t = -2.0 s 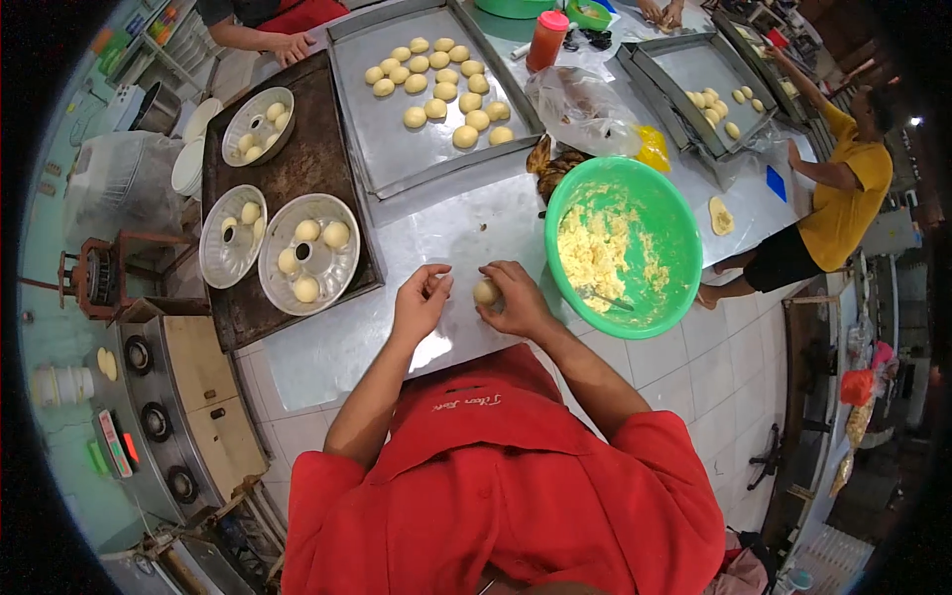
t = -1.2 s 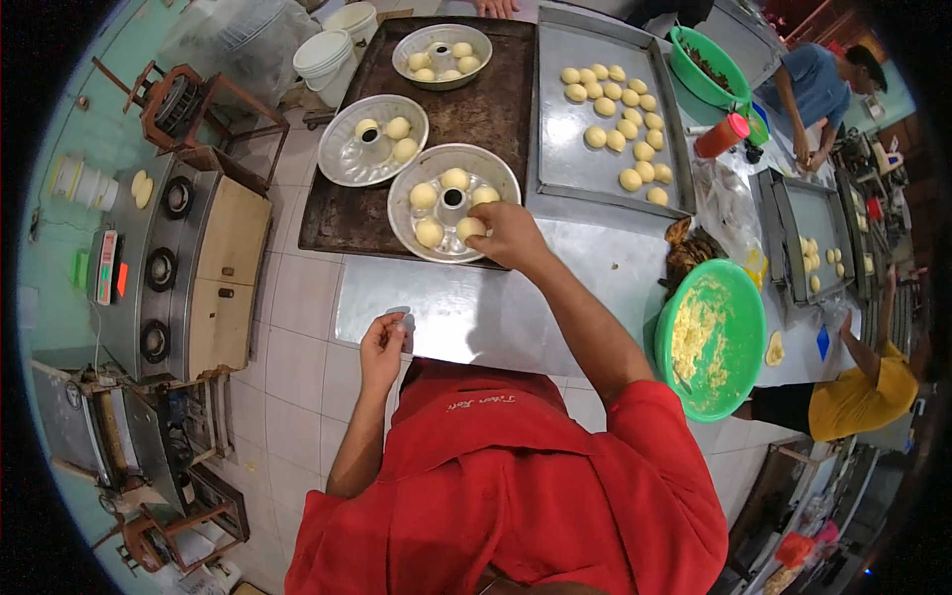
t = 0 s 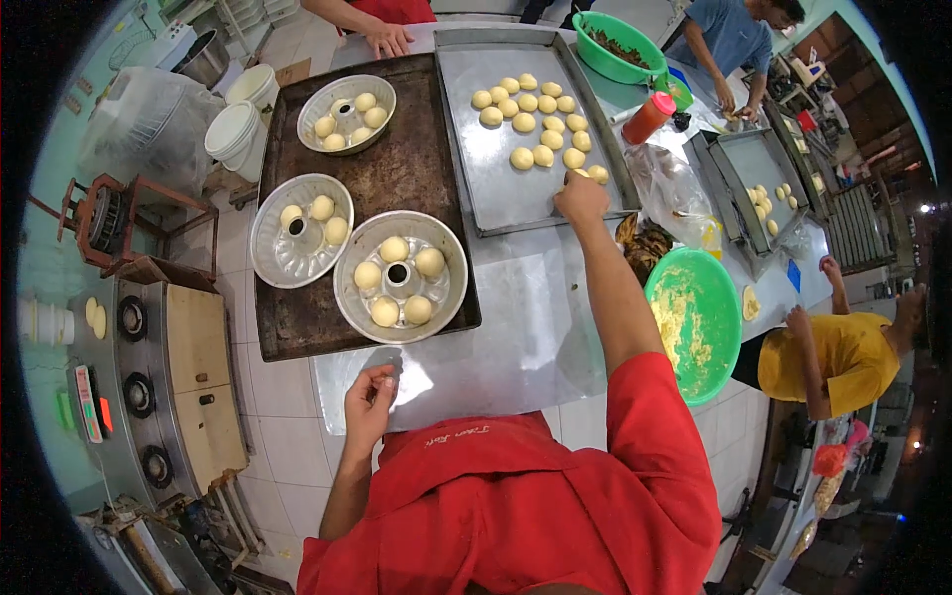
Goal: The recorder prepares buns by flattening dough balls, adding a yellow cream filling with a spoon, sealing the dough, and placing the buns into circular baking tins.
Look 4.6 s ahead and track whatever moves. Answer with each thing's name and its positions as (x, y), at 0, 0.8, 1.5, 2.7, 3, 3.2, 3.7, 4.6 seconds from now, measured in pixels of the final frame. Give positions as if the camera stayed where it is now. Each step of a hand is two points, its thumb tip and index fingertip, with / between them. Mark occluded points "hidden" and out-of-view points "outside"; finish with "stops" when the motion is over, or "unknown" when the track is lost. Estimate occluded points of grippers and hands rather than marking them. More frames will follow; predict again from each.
pale yellow dough ball: (567, 192) (534, 354) (559, 364) (610, 357) (618, 358) (620, 360) (633, 349) (650, 340)
metal spoon: (670, 368) (670, 368) (670, 368) (662, 345) (650, 348) (648, 351) (666, 346) (667, 348)
left hand: (390, 378)/(390, 367) (534, 356)/(537, 345) (544, 349)/(555, 349) (609, 362)/(609, 350) (618, 362)/(619, 350) (617, 364)/(619, 351) (618, 331)/(632, 338) (647, 332)/(646, 330)
right hand: (565, 193)/(569, 182) (537, 384)/(551, 338) (594, 404)/(602, 363) (667, 363)/(668, 365) (654, 355)/(653, 358) (653, 356)/(649, 354) (674, 366)/(668, 358) (677, 374)/(676, 358)

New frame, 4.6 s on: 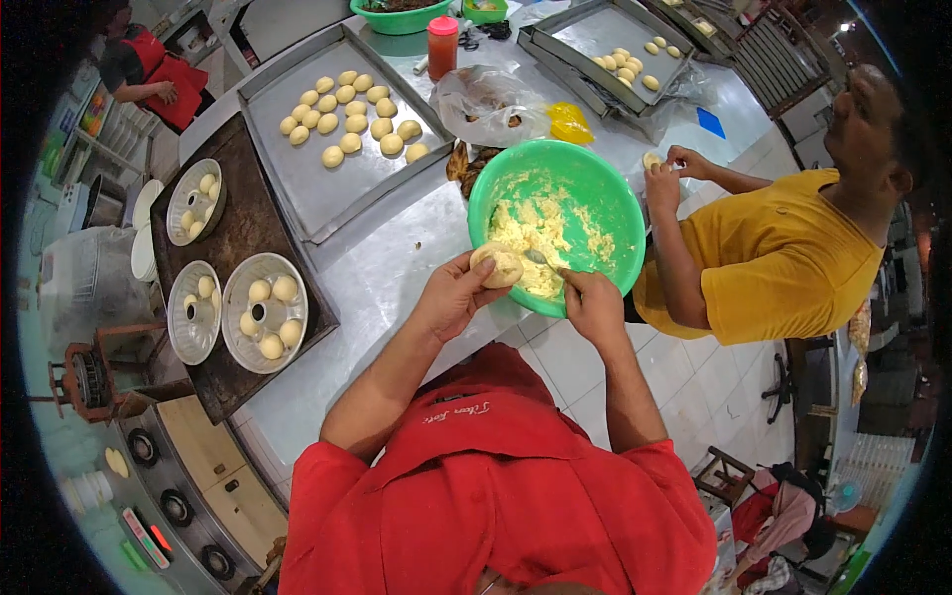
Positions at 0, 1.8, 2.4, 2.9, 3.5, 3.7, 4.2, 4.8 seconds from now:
pale yellow dough ball: (495, 265) (436, 308) (425, 316) (433, 308) (414, 311) (415, 312) (416, 310) (411, 301)
left hand: (490, 257)/(501, 254) (442, 308)/(448, 293) (426, 315)/(430, 296) (431, 316)/(429, 290) (409, 317)/(400, 293) (404, 325)/(394, 299) (410, 341)/(403, 309) (371, 370)/(361, 336)
right hand: (572, 284)/(562, 267) (463, 334)/(449, 307) (437, 335)/(434, 308) (441, 321)/(434, 296) (426, 315)/(422, 306) (423, 315)/(417, 305) (424, 313)/(422, 304) (425, 340)/(408, 326)

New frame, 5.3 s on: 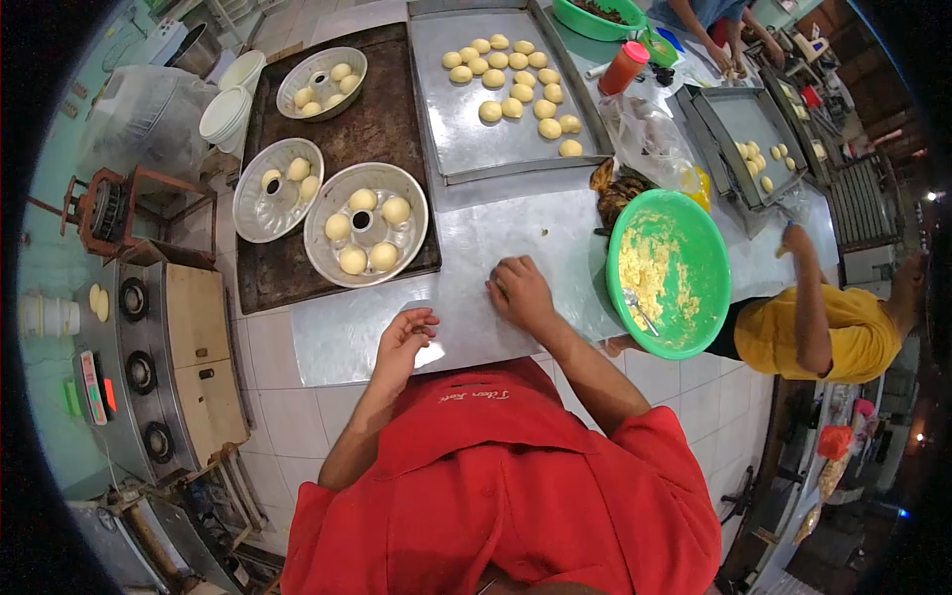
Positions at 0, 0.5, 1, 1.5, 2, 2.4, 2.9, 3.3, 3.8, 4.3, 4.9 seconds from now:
pale yellow dough ball: (506, 283) (506, 275) (513, 276) (518, 274) (523, 274) (523, 295) (413, 227) (410, 236) hidden hidden (403, 235)
left hand: (423, 337)/(429, 311) (420, 342)/(422, 320) (396, 330)/(390, 307) (391, 320)/(388, 299) (354, 327)/(353, 312) (345, 325)/(346, 315) (353, 326)/(353, 317) stops
right hand: (496, 287)/(498, 275) (493, 283)/(500, 274) (502, 283)/(506, 274) (506, 278)/(510, 270) (511, 281)/(516, 269) (525, 309)/(518, 283) (426, 246)/(417, 218) (426, 243)/(419, 231) (391, 257)/(385, 256) (388, 262)/(390, 263) (356, 272)/(358, 267)

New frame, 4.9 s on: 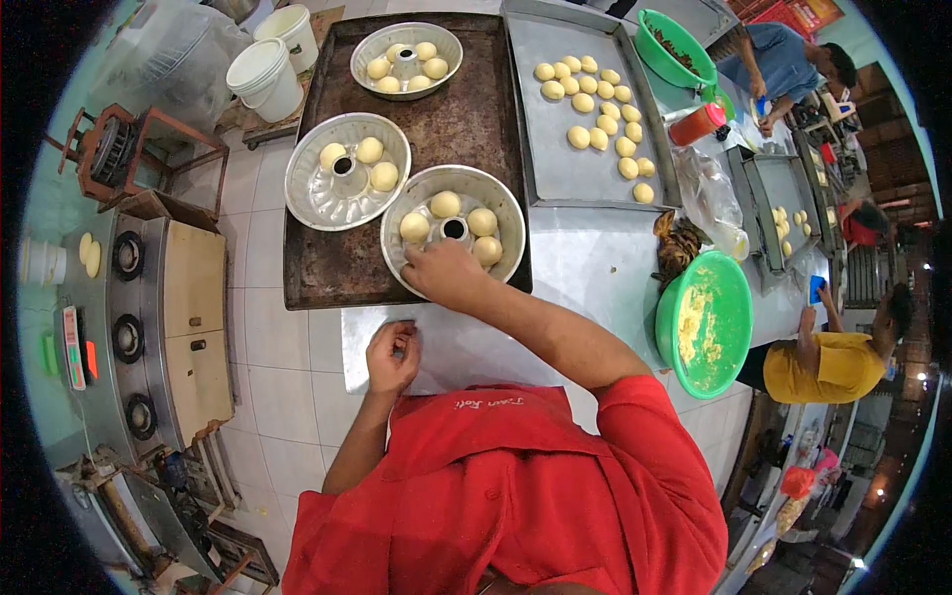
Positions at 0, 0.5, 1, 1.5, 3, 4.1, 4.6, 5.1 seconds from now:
pale yellow dough ball: (414, 326) (386, 365) stops
pale yellow dough ball: (643, 192) (643, 192) (648, 189) (619, 206) (558, 335) (585, 337) (658, 342) (682, 339)
metal spoon: hidden hidden hidden hidden (659, 346) (662, 350) (681, 343) (683, 345)
left hand: (412, 337)/(411, 326) (410, 340)/(408, 330) (413, 340)/(409, 330) (421, 334)/(419, 322) (549, 323)/(552, 320) (581, 346)/(578, 328) (645, 324)/(651, 329) (682, 336)/(677, 332)
right hand: (421, 278)/(422, 272) (489, 208)/(484, 187) (638, 187)/(645, 183) (623, 208)/(628, 195) (675, 368)/(681, 360) (681, 364)/(673, 357) (700, 368)/(694, 360) (701, 379)/(705, 363)

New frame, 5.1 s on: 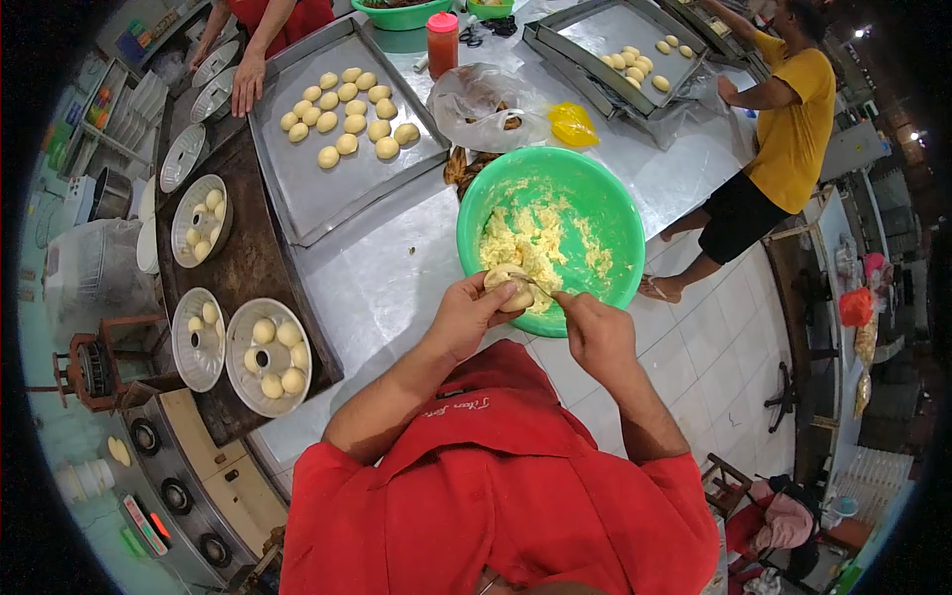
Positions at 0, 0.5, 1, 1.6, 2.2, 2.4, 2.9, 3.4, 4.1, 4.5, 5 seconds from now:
pale yellow dough ball: (507, 287) (452, 293) (404, 296) (409, 305) (410, 296) (408, 295) (397, 300) (404, 292) (391, 289) (415, 314) (414, 314)
left hand: (509, 282)/(516, 276) (448, 295)/(457, 275) (407, 297)/(408, 278) (405, 307)/(409, 289) (402, 299)/(403, 281) (398, 300)/(401, 280) (394, 314)/(382, 283) (401, 326)/(395, 293) (341, 362)/(333, 336) (310, 391)/(302, 369) (304, 394)/(294, 374)
right hand: (572, 315)/(559, 296) (559, 288)/(556, 282) (420, 293)/(419, 284) (428, 315)/(418, 285) (418, 302)/(414, 285) (417, 302)/(407, 284) (408, 298)/(402, 292) (413, 296)/(409, 288) (393, 310)/(387, 300) (410, 319)/(407, 308) (402, 315)/(404, 308)

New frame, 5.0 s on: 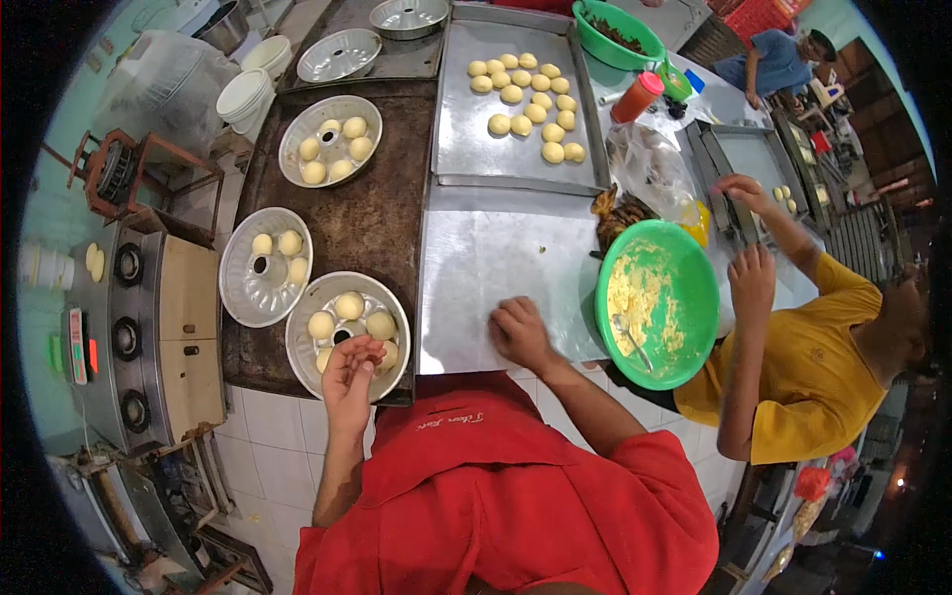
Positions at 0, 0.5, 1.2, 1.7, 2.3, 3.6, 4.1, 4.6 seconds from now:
pale yellow dough ball: (504, 326) (503, 326) (518, 280) (519, 279) (507, 287) (277, 296) (277, 278) (284, 277)
pale yellow dough ball: (574, 153) (574, 153) (574, 153) (574, 153) (574, 150) (606, 164) (636, 261) (569, 297)
left hand: (368, 363)/(366, 339) (349, 363)/(345, 340) (343, 364)/(339, 344) (367, 355)/(364, 337) (500, 298)/(515, 273) (284, 302)/(271, 291) (287, 284)/(270, 273) (311, 268)/(301, 251)
right hand: (491, 320)/(497, 316) (490, 317)/(494, 309) (506, 277)/(514, 272) (507, 280)/(515, 274) (556, 144)/(563, 137) (600, 175)/(608, 158) (629, 270)/(636, 260) (585, 313)/(585, 287)

